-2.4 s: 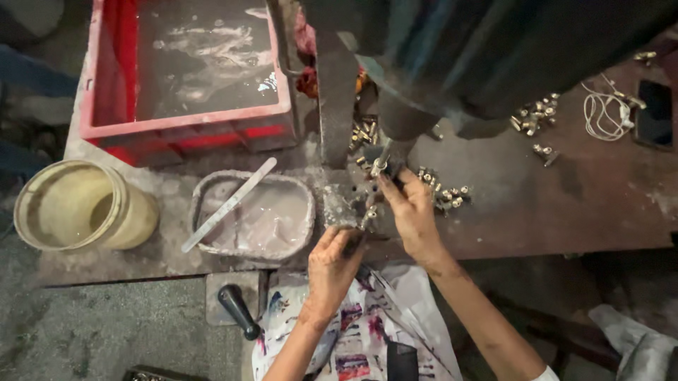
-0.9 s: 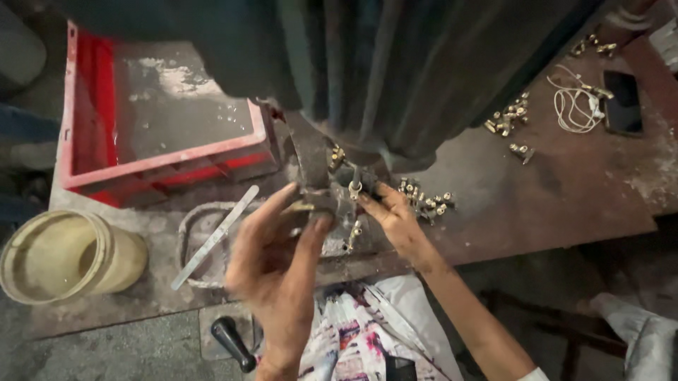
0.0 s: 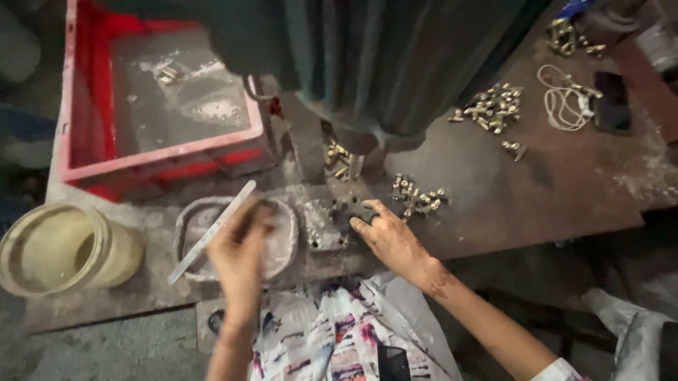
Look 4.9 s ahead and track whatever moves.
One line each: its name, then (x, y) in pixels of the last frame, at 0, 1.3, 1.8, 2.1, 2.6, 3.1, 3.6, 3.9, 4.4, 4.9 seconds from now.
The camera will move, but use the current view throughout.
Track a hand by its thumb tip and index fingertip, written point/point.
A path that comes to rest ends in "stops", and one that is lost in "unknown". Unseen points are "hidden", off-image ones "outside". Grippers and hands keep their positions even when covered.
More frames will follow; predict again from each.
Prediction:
black holder block: (357, 214) (358, 178) (363, 188) (360, 182) (351, 180) (348, 180) (357, 181) stops
small brass plug: hidden hidden hidden hidden (264, 252) (326, 250) (328, 233) (329, 222) (331, 205) (310, 227)
left hand: (267, 214)/(263, 197) (337, 242)/(342, 225) (412, 229)/(413, 219) (277, 260)/(280, 246) (267, 255)/(268, 245) (324, 263)/(321, 254) (339, 245)/(328, 233) (336, 241)/(345, 215) (330, 219)/(326, 201) (319, 233)/(306, 213)
right hand: (366, 234)/(352, 221) (350, 188)/(349, 176) (354, 198)/(350, 187) (350, 193)/(342, 185) (347, 194)/(338, 194) (343, 193)/(336, 188) (354, 189)/(345, 181) (352, 190)/(346, 185) stops

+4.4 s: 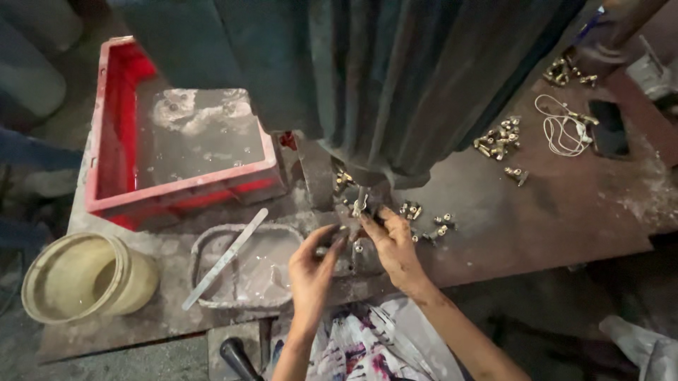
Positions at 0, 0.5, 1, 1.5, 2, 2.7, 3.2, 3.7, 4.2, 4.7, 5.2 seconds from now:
black holder block: (368, 205) (367, 205) (376, 237) (364, 239) (369, 208) (365, 218) (370, 197) (369, 196) (388, 203) (364, 199) (365, 202)
brass valve fitting: (358, 207) (359, 208) (363, 235) (242, 178) hidden hidden hidden hidden hidden hidden hidden
brass valve fitting: (358, 249) (358, 249) (358, 249) (360, 228) (361, 204) (342, 220) (352, 204) (353, 200) (376, 203) (352, 202) (350, 200)
brass valve fitting: hidden hidden hidden hidden hidden hidden (408, 269) (345, 233) (346, 249) stops
small brass plug: (341, 230) (321, 252) hidden hidden hidden hidden hidden hidden hidden hidden hidden
small brass plug: hidden hidden hidden hidden hidden hidden hidden (399, 257) (412, 286) hidden hidden
left hand: (340, 244)/(336, 226) (330, 258)/(317, 238) (338, 247)/(343, 225) (236, 241)/(230, 226) (356, 220)/(354, 196) (422, 197)/(418, 184) (392, 287)/(397, 267) (347, 266)/(349, 242) (397, 309)/(406, 289) (407, 314)/(418, 297) (415, 236)/(416, 225)
right hand: (362, 218)/(352, 215) (363, 218)/(354, 214) (374, 242)/(386, 229) (380, 256)/(364, 247) (364, 217)/(357, 205) (360, 218)/(365, 208) (367, 208)/(356, 205) (365, 211)/(352, 205) (377, 215)/(368, 205) (357, 211)/(349, 204) (356, 215)/(360, 208)

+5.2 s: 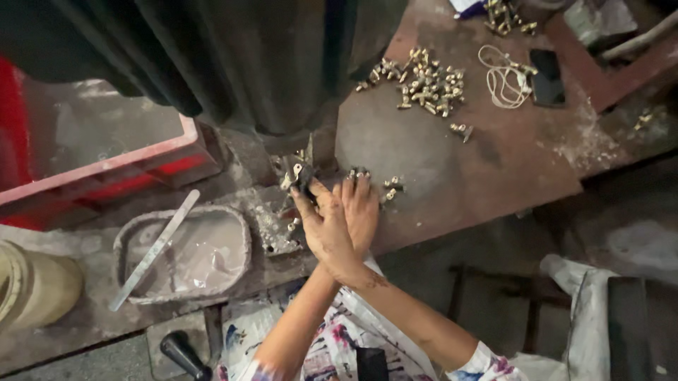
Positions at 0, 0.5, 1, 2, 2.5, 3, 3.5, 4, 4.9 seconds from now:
black holder block: (305, 178) (297, 188) (304, 184) (301, 185) (305, 191) (306, 184) (313, 200) (293, 222) (303, 188)
brass valve fitting: (290, 177) (282, 190) (294, 186) (289, 187) (293, 190) (295, 186) (303, 202) (125, 140) hidden
brass valve fitting: (292, 225) (292, 225) (292, 225) (292, 225) (292, 225) (292, 225) (292, 225) (291, 211) (287, 181)
left hand: (368, 206)/(369, 194) (348, 222)/(359, 215) (219, 282)/(223, 266) (284, 267)/(277, 255) (281, 221)/(280, 210) (260, 248)/(242, 223) (257, 231)/(265, 206) (180, 244)/(168, 223) (339, 244)/(346, 231)
right hand: (296, 193)/(300, 184) (289, 203)/(284, 197) (297, 199)/(289, 194) (296, 198)/(287, 195) (297, 199)/(288, 195) (303, 198)/(293, 195) (311, 218)/(308, 213) (304, 243)/(299, 228) (292, 194)/(289, 190)

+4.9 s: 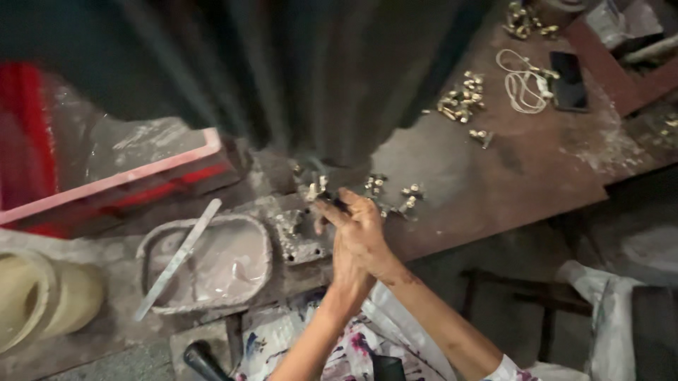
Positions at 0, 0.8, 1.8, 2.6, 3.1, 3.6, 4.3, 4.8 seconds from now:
small brass plug: hidden (364, 237) (356, 279) (293, 277) (249, 276) (303, 263) (295, 257) (288, 252)
left hand: (361, 252)/(367, 239) (348, 264)/(349, 235) (358, 285)/(357, 277) (238, 290)/(240, 275) (240, 283)/(243, 272) (305, 279)/(299, 271) (302, 247)/(287, 224) (299, 259)/(283, 236)

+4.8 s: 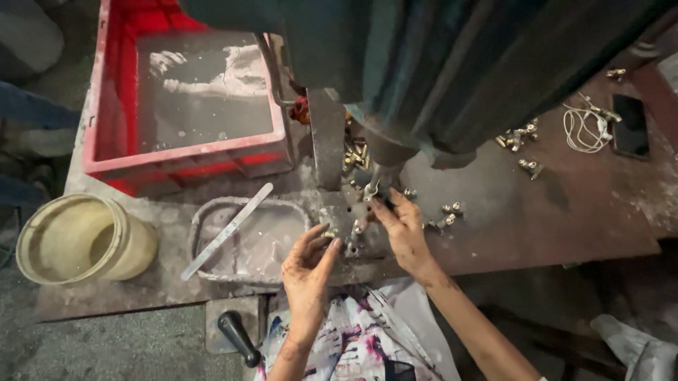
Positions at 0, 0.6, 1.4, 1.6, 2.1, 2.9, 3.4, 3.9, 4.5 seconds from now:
black holder block: (379, 190) (380, 224) (376, 199) (386, 198) (369, 195) (389, 181) (379, 183) stops
brass valve fitting: (370, 190) (370, 220) hidden hidden hidden hidden hidden hidden hidden
brass valve fitting: (357, 228) (357, 228) (367, 196) (380, 188) (355, 191) (374, 184) (365, 185) stops
brass valve fitting: hidden hidden hidden hidden hidden (359, 218) (356, 232) stops
small brass plug: hidden hidden hidden hidden hidden (411, 227) hidden hidden (313, 254)
left hand: (338, 242)/(327, 219) (345, 226)/(345, 208) (366, 217)/(361, 194) (373, 201)/(372, 177) (445, 224)/(446, 205) (360, 251)/(370, 226) (398, 261)/(407, 245) (281, 268)/(290, 254) (311, 267)/(312, 255)
right hand: (375, 201)/(364, 193) (375, 231)/(387, 215) (373, 216)/(369, 199) (377, 201)/(373, 189) (358, 203)/(360, 197) (379, 194)/(367, 187) (371, 195)/(364, 187) (371, 200)/(360, 193) (370, 200)/(363, 195)

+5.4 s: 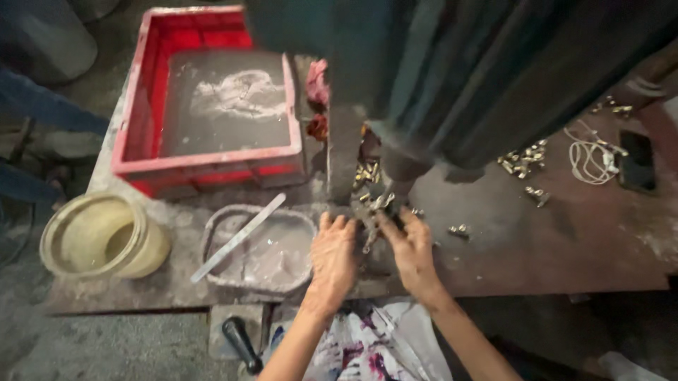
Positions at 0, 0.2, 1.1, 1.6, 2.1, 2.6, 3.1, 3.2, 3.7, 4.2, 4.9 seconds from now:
black holder block: (389, 208) (389, 202) (389, 229) (370, 237) (389, 209) (383, 214) (395, 197) (397, 198) (395, 194) (393, 188) (389, 192)
brass valve fitting: (379, 203) (382, 203) (377, 221) (291, 177) hidden hidden hidden hidden hidden hidden hidden
brass valve fitting: (369, 243) (369, 243) (369, 243) (374, 225) (380, 205) (364, 207) (382, 192) (382, 199) (382, 196) (381, 192) (375, 195)
brass valve fitting: (459, 232) (459, 232) (459, 232) (459, 232) (459, 232) (435, 261) (408, 295) (405, 282) (413, 277) (423, 271) hidden
left hand: (359, 236)/(359, 222) (344, 249)/(341, 231) (348, 227)/(362, 203) (274, 229)/(276, 214) (376, 222)/(376, 198) (453, 243)/(464, 221) (408, 300)/(413, 288) (402, 291)/(405, 280) (432, 247)/(434, 235) (407, 283)/(411, 269) (396, 234)/(394, 225)
right hand: (383, 216)/(377, 206) (385, 213)/(378, 205) (385, 237)/(383, 224) (380, 263)/(372, 246) (385, 222)/(380, 210) (372, 215)/(367, 213) (384, 207)/(374, 201) (394, 204)/(382, 189) (387, 206)/(375, 199) (393, 202)/(376, 197) (387, 207)/(374, 192)

